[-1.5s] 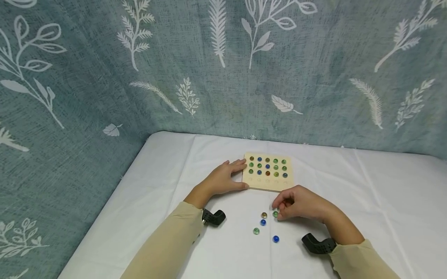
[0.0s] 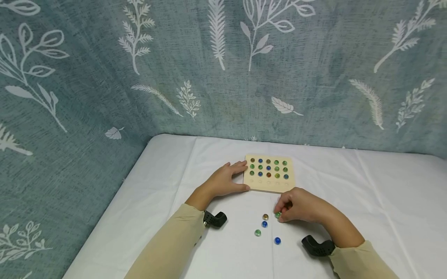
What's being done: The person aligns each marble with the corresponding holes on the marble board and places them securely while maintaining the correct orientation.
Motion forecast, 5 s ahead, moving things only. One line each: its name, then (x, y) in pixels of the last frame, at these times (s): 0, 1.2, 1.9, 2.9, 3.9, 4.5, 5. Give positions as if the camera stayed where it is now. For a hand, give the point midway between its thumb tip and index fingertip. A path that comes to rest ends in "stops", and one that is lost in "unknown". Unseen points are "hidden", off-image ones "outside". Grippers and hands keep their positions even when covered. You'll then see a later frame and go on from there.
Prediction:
green glass marble: (277, 215) (276, 205) (261, 176) (252, 180) stops
right hand: (281, 215) (277, 204) (263, 176) (254, 178) (254, 178) (260, 182) (268, 208)

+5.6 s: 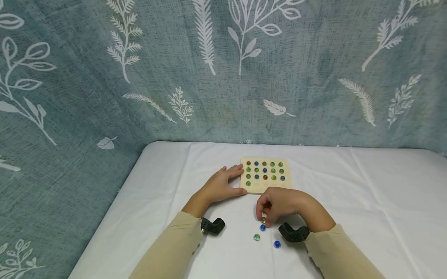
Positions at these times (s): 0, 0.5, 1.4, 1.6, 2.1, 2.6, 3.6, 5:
amber glass marble: (263, 219) (264, 218) (261, 210) (259, 196) (259, 180) (257, 183) stops
right hand: (267, 220) (268, 217) (265, 209) (262, 196) (263, 177) (260, 180) (260, 182) (266, 224)

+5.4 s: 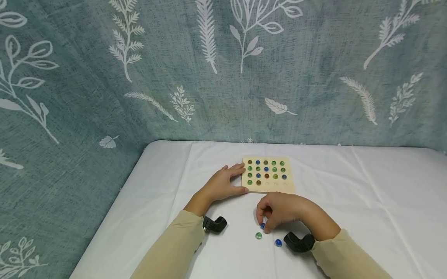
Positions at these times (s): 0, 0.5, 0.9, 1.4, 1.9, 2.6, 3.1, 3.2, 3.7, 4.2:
blue glass marble: (263, 226) (261, 224) (261, 221) (264, 189) (268, 180) (268, 183) stops
right hand: (267, 224) (265, 222) (264, 219) (266, 188) (271, 178) (270, 181) (269, 181) (269, 183) (262, 226) (264, 235)

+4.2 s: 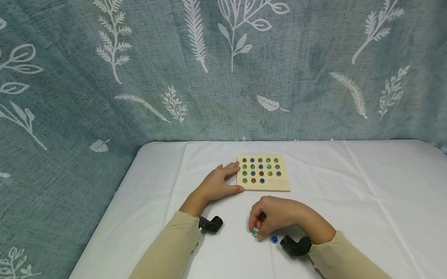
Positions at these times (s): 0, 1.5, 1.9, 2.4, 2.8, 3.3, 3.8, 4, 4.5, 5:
green glass marble: (255, 232) (253, 217) (273, 174) (272, 179) stops
right hand: (260, 232) (257, 213) (274, 173) (274, 176) (274, 178) (273, 179) (279, 201) (281, 216) (279, 232) (278, 236)

